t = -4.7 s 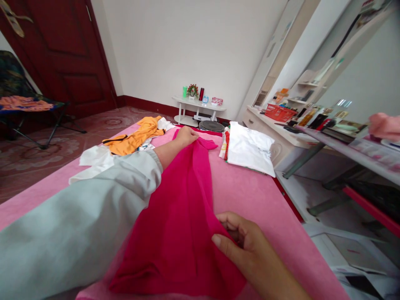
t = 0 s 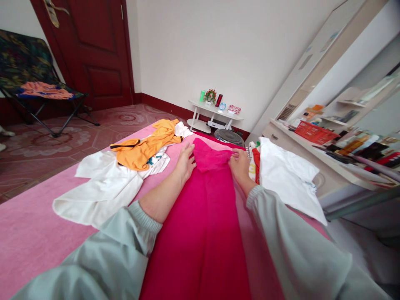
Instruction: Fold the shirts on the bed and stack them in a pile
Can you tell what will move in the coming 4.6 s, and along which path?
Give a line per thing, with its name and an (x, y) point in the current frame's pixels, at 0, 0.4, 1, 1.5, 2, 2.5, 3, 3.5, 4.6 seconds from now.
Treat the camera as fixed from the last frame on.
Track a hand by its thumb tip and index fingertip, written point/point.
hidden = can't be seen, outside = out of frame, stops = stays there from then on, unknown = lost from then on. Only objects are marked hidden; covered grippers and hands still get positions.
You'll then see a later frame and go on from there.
left hand: (194, 146)/(197, 144) (204, 158)/(200, 152) (236, 197)/(231, 188) (233, 199)/(235, 188) (207, 162)/(204, 165) (198, 160)/(195, 153) (201, 158)/(207, 147) (202, 167)/(205, 156) (200, 163)/(204, 162)
right hand: (233, 158)/(232, 151) (222, 178)/(223, 181) (231, 157)/(232, 161) (230, 152)/(233, 144) (218, 161)/(223, 154) (211, 165)/(219, 158) (219, 163)/(221, 159) (221, 171)/(214, 158) (226, 152)/(226, 149)

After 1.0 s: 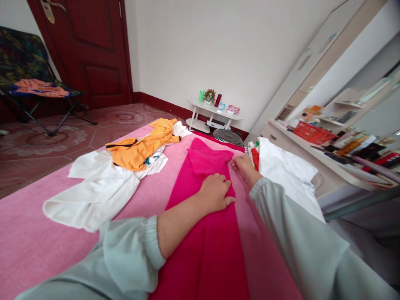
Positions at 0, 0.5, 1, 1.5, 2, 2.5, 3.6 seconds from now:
magenta buttoned shirt: (203, 223) (205, 224) (203, 220) (198, 218) (196, 218) (196, 219) (202, 214)
left hand: (234, 198)/(230, 188) (232, 200)/(234, 189) (205, 162)/(202, 165) (196, 160)/(193, 152) (200, 158)/(206, 146) (200, 167)/(203, 156) (198, 163)/(203, 162)
right hand: (230, 157)/(231, 161) (229, 152)/(231, 143) (217, 161)/(222, 154) (210, 165)/(218, 158) (218, 163)/(220, 159) (220, 171)/(212, 158) (225, 152)/(225, 148)

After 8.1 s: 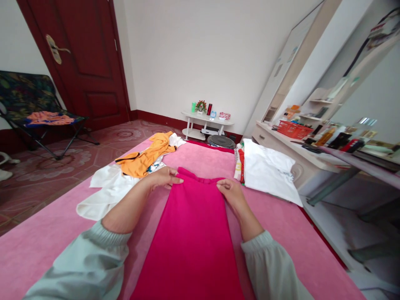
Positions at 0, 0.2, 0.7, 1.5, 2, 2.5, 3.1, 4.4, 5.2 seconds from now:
left hand: (185, 183)/(182, 182) (184, 179)/(183, 174) (206, 193)/(205, 184) (198, 188)/(198, 183) (200, 177)/(197, 184) (188, 170)/(186, 171) (208, 192)/(210, 190) (204, 183)/(201, 174) (199, 184)/(198, 175)
right hand: (217, 186)/(216, 185) (218, 188)/(219, 180) (206, 187)/(207, 177) (206, 187)/(205, 188) (207, 186)/(206, 186) (214, 192)/(212, 187) (232, 185)/(232, 179) (219, 187)/(218, 187) (215, 188)/(210, 178)

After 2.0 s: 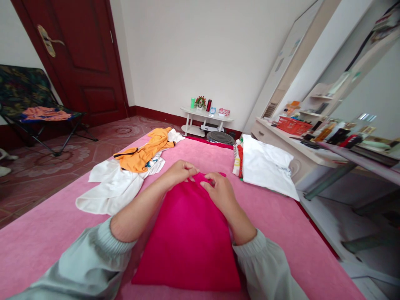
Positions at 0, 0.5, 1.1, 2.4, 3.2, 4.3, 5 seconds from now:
magenta buttoned shirt: (191, 233) (192, 228) (192, 231) (190, 233) (191, 233) (185, 239) (191, 229)
left hand: (198, 171)/(196, 178) (186, 165)/(185, 166) (206, 187)/(208, 184) (203, 177)/(200, 169) (197, 178)/(197, 170) (194, 181)/(196, 181) (180, 176)/(180, 169)
right hand: (205, 181)/(205, 180) (213, 186)/(211, 181) (230, 179)/(231, 173) (218, 181)/(216, 181) (213, 183)/(209, 173) (182, 213)/(172, 213) (221, 184)/(219, 169)

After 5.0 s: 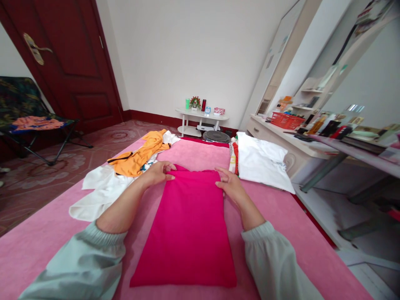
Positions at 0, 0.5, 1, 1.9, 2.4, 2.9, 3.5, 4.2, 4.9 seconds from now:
magenta buttoned shirt: (189, 229) (190, 220) (190, 219) (190, 219) (186, 220) (184, 216) (178, 223) (194, 228) (198, 225)
left hand: (176, 177)/(176, 170) (180, 168)/(184, 163) (195, 184)/(195, 172) (150, 262)/(163, 259) (149, 249)/(145, 245) (151, 243)/(144, 247) (142, 241)/(129, 248) outside (173, 184)/(171, 191)
right hand: (216, 182)/(215, 168) (215, 176)/(213, 167) (199, 184)/(207, 173) (221, 262)/(223, 270) (180, 178)/(176, 168) (180, 163)/(181, 163) (167, 168)/(168, 168) (247, 193)/(242, 189) (181, 231)/(174, 231)

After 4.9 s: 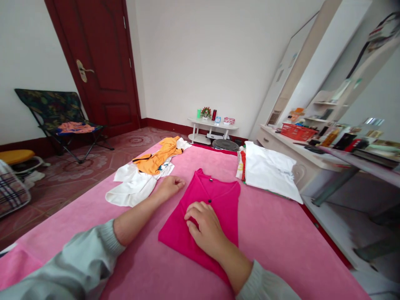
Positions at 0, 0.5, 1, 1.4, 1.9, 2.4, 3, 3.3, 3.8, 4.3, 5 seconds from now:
magenta buttoned shirt: (206, 217) (200, 221) (198, 217) (198, 215) (198, 217) (197, 216) (198, 218) stops
left hand: (186, 183)/(183, 189) (196, 183)/(193, 184) (199, 184)/(197, 183) (198, 175)/(196, 188) (196, 181)/(194, 181) (202, 189)/(207, 190) (195, 182)/(194, 171) (193, 181)/(195, 172) (192, 181)/(195, 172) (193, 187)/(205, 181) (197, 186)/(196, 179)
right hand: (191, 222)/(186, 221) (200, 184)/(196, 184) (209, 172)/(209, 175) (210, 169)/(212, 174) (212, 169)/(213, 174) (217, 169)/(217, 173) (217, 169)/(217, 172) (216, 168)/(216, 173) (212, 176)/(212, 177) (217, 165)/(219, 163) (207, 170)/(209, 170)

